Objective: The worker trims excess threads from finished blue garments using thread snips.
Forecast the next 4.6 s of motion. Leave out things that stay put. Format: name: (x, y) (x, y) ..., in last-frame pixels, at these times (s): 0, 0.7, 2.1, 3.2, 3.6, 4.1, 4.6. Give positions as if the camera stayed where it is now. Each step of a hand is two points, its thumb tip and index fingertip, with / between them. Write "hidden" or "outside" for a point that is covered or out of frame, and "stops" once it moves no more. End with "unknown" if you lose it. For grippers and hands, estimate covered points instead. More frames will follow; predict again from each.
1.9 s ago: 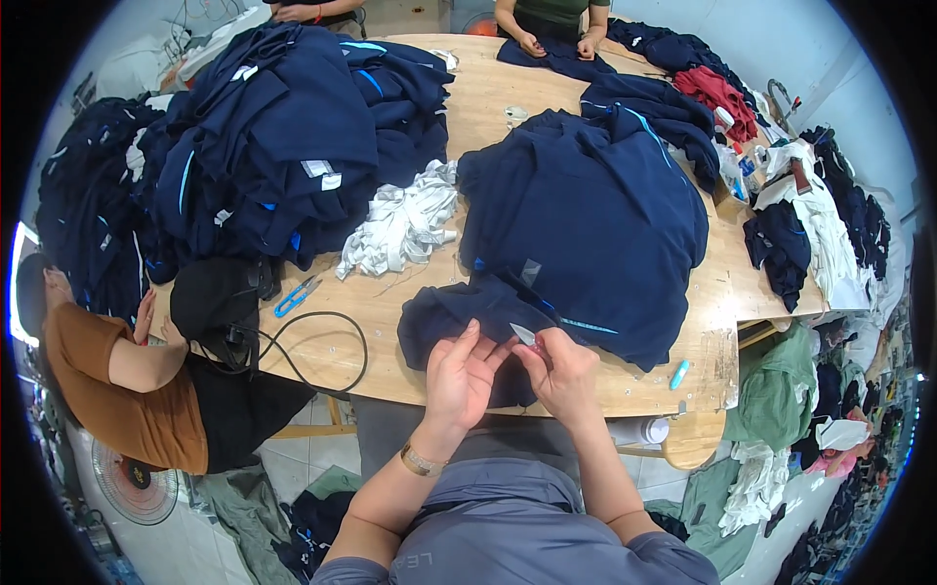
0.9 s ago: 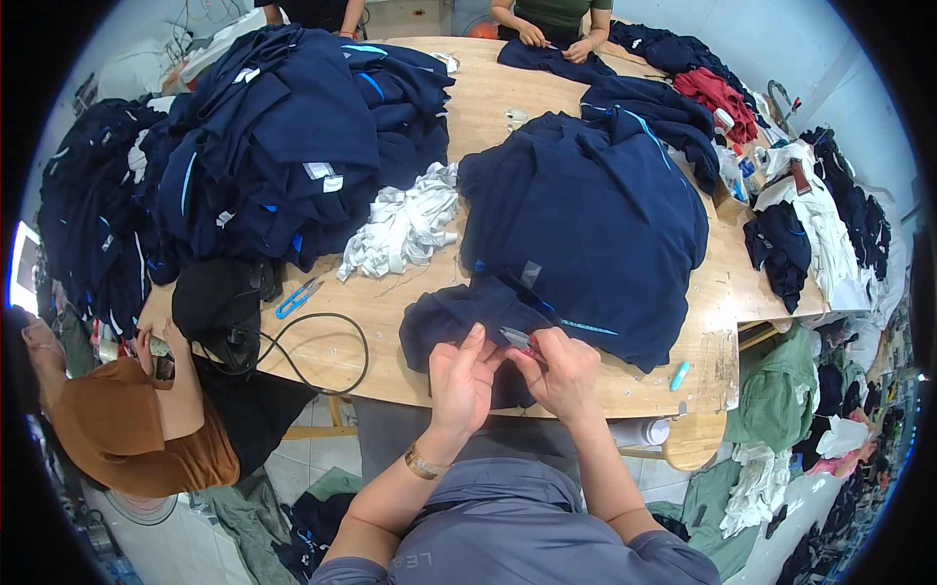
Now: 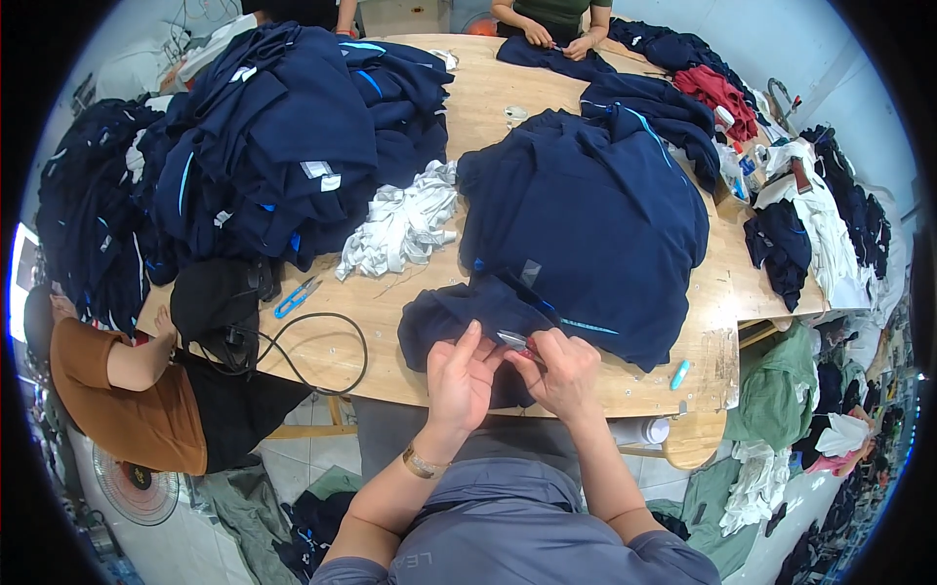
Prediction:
red-handled thread snips: (524, 345) (537, 327) (536, 342) (545, 320) (532, 343) (521, 352) (507, 325)
small bunched navy garment: (466, 331) (465, 328) (468, 330) (465, 325) (458, 343) (462, 336) (511, 343)
right hand: (507, 353)/(535, 351) (521, 332)/(525, 326) (517, 353)/(544, 343) (529, 331)/(546, 333) (521, 331)/(520, 319) (517, 341)/(516, 335) (493, 333)/(504, 325)

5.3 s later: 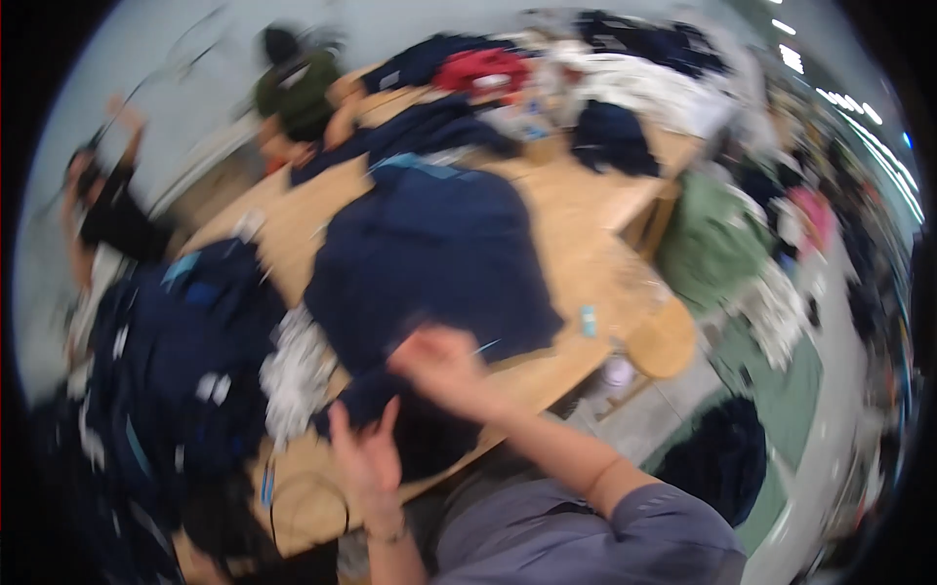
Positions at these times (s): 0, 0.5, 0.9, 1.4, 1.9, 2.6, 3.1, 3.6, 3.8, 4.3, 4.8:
red-handled thread snips: (404, 348) (435, 374) (369, 433) (381, 431) (380, 405) (366, 384) (373, 403) (374, 423) (394, 407) (401, 371) (397, 363)
small bunched navy garment: (403, 420) (377, 442) (396, 427) (419, 428) (418, 428) (407, 426) (405, 447) (383, 438) (383, 439) (396, 442) (392, 443)
left hand: (328, 413)/(348, 394) (335, 429)/(350, 422) (336, 429)/(346, 420) (342, 423)/(368, 410) (341, 420)/(362, 402) (331, 448)/(320, 427) (327, 441)/(350, 432) (296, 481)/(304, 447) (300, 453)/(313, 441) (331, 435)/(347, 432) (327, 436)/(342, 429)
right hand: (398, 357)/(401, 363) (430, 377)/(432, 390) (377, 429)/(364, 414) (383, 436)/(370, 422) (370, 413)/(373, 402) (348, 395)/(368, 409) (365, 431)/(385, 423) (384, 464)/(369, 439) (396, 443)/(402, 430) (390, 388)/(397, 379) (378, 375)/(389, 384)

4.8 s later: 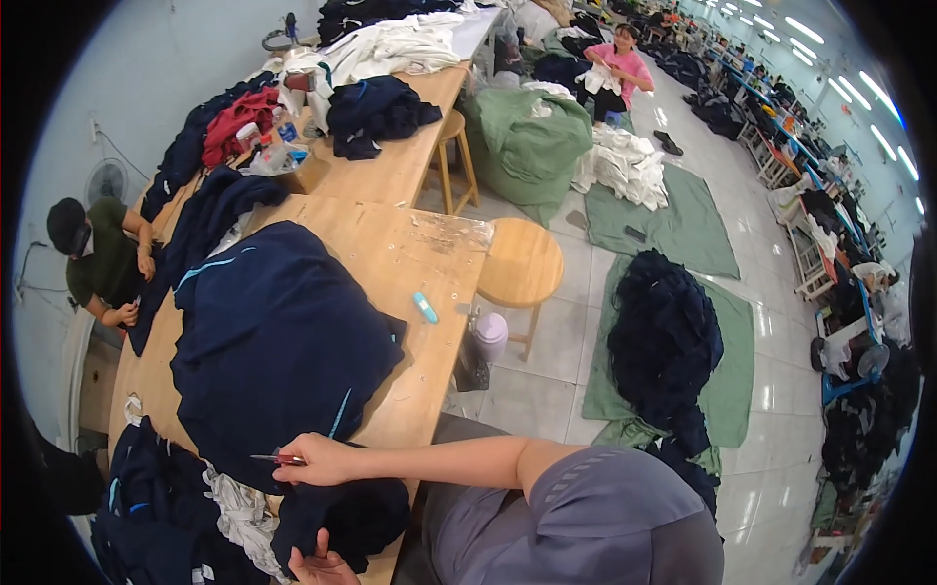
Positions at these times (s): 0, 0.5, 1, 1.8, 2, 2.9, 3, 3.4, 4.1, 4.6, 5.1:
red-handled thread snips: (284, 459) (283, 466) (291, 480) (295, 480) (303, 511) (308, 505) (313, 513) (300, 481) (315, 503) (312, 492) (309, 488)
small bunched navy garment: (341, 521) (341, 513) (342, 510) (314, 542) (317, 544) (315, 546) (318, 545) stops
left hand: (291, 550)/(296, 537) (295, 540)/(298, 525) (285, 542)/(290, 524) (281, 545)/(283, 529) (283, 543)/(284, 526) (286, 538)/(292, 529) (293, 541)/(303, 532) (291, 538)/(289, 522) (294, 536)/(293, 522) (300, 530)/(300, 519) (306, 525)/(306, 519)
right hand: (277, 481)/(293, 480) (282, 496)/(293, 490) (289, 507)/(306, 499) (301, 497)/(294, 492) (300, 509)/(279, 510) (309, 513)/(283, 505) (309, 516)/(287, 512) (313, 511)/(307, 491) (322, 513)/(319, 493) (309, 506)/(300, 497) (305, 504)/(302, 501)

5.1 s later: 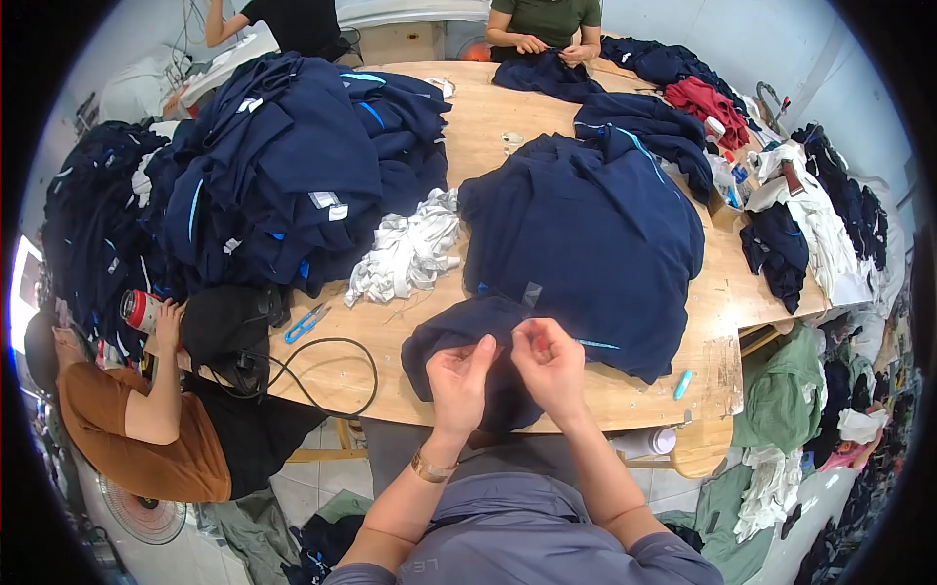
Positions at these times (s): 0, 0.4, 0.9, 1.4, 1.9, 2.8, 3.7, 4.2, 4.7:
red-handled thread snips: (539, 339) (542, 327) (526, 346) (522, 343) (522, 344) (520, 345) (523, 339) (560, 308) (500, 388)
left hand: (489, 341)/(495, 339) (472, 332)/(484, 325) (477, 334)/(491, 330) (483, 341)/(489, 329) (484, 342)/(488, 328) (484, 344)/(485, 330) (490, 348)/(490, 335) (471, 348)/(483, 334) (482, 348)/(494, 346)
right hand: (515, 336)/(518, 333) (530, 340)/(540, 345) (511, 357)/(537, 353) (507, 353)/(534, 351) (506, 352)/(533, 350) (506, 355)/(530, 354) (506, 350)/(533, 351) (546, 318)/(550, 330) (509, 380)/(502, 370)

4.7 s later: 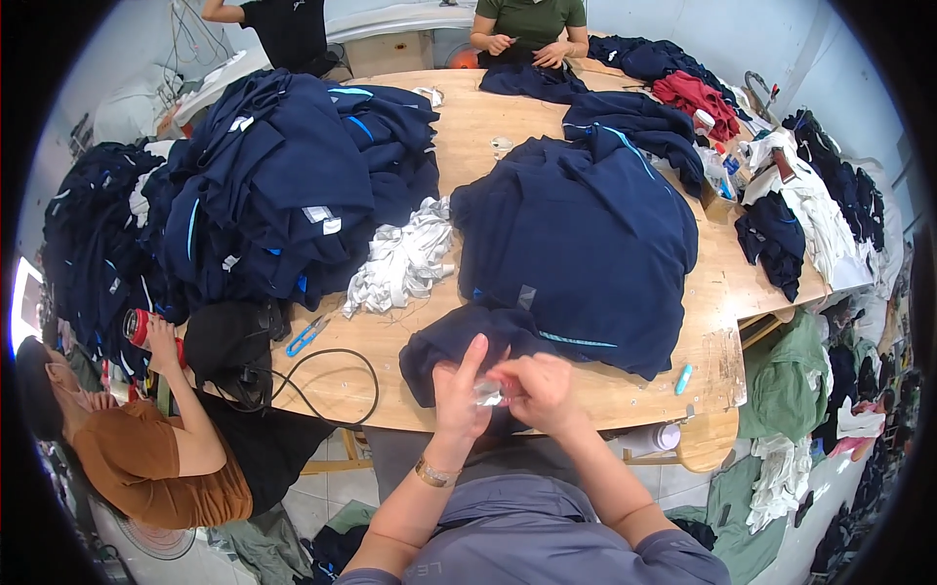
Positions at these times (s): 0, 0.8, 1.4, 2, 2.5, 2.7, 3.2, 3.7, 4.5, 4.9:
red-handled thread snips: (498, 392) (519, 347) (524, 347) (530, 351) (525, 348) (524, 349) (534, 339) (519, 350) (537, 341) (533, 378)
left hand: (478, 354)/(490, 351) (482, 346)/(487, 334) stops
right hand: (506, 384)/(499, 374) (501, 358)/(532, 353) (506, 360)/(538, 355) (513, 365)/(544, 361) (505, 362)/(537, 359) (504, 363)/(535, 361) (514, 354)/(539, 355) (503, 363)/(533, 362) (514, 337)/(525, 335) (513, 367)/(520, 363)

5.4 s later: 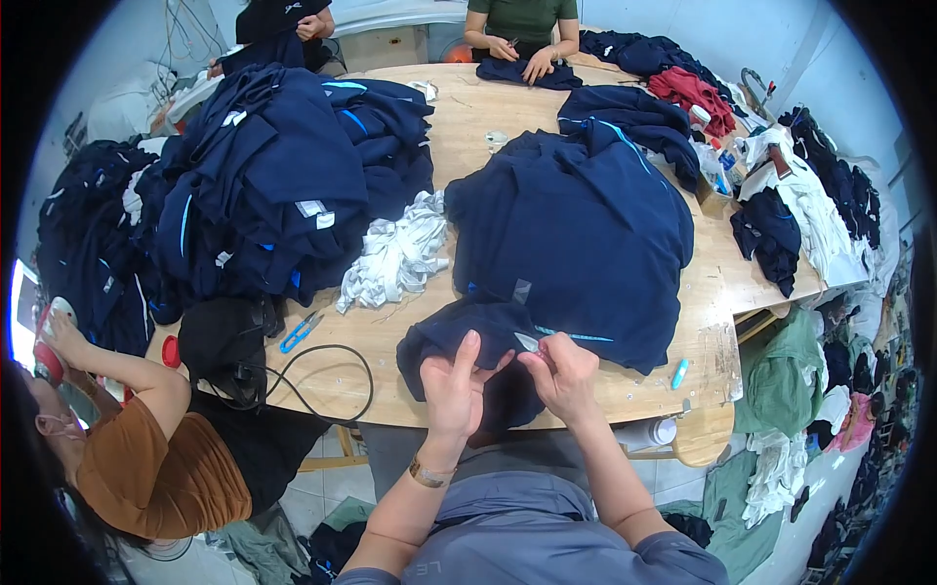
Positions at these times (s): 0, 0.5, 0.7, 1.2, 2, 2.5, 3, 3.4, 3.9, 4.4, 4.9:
red-handled thread snips: (534, 345) (525, 346) (526, 347) (536, 338) (506, 356) (509, 356) (553, 344) (526, 349) stops
left hand: (472, 336)/(484, 328) (479, 340)/(484, 330) (480, 342)/(484, 332) (483, 343)/(487, 332) (492, 353)/(490, 340) (488, 350)/(485, 339) (475, 335)/(486, 327) (475, 336)/(485, 328) (478, 338)/(483, 328) (486, 343)/(483, 333) (493, 347)/(490, 336)
right hand: (516, 357)/(540, 356) (507, 358)/(538, 357) (507, 359)/(540, 357) (509, 351)/(529, 346) (513, 353)/(518, 337) (508, 356)/(514, 337) (533, 347)/(537, 348) (512, 358)/(535, 354) unknown

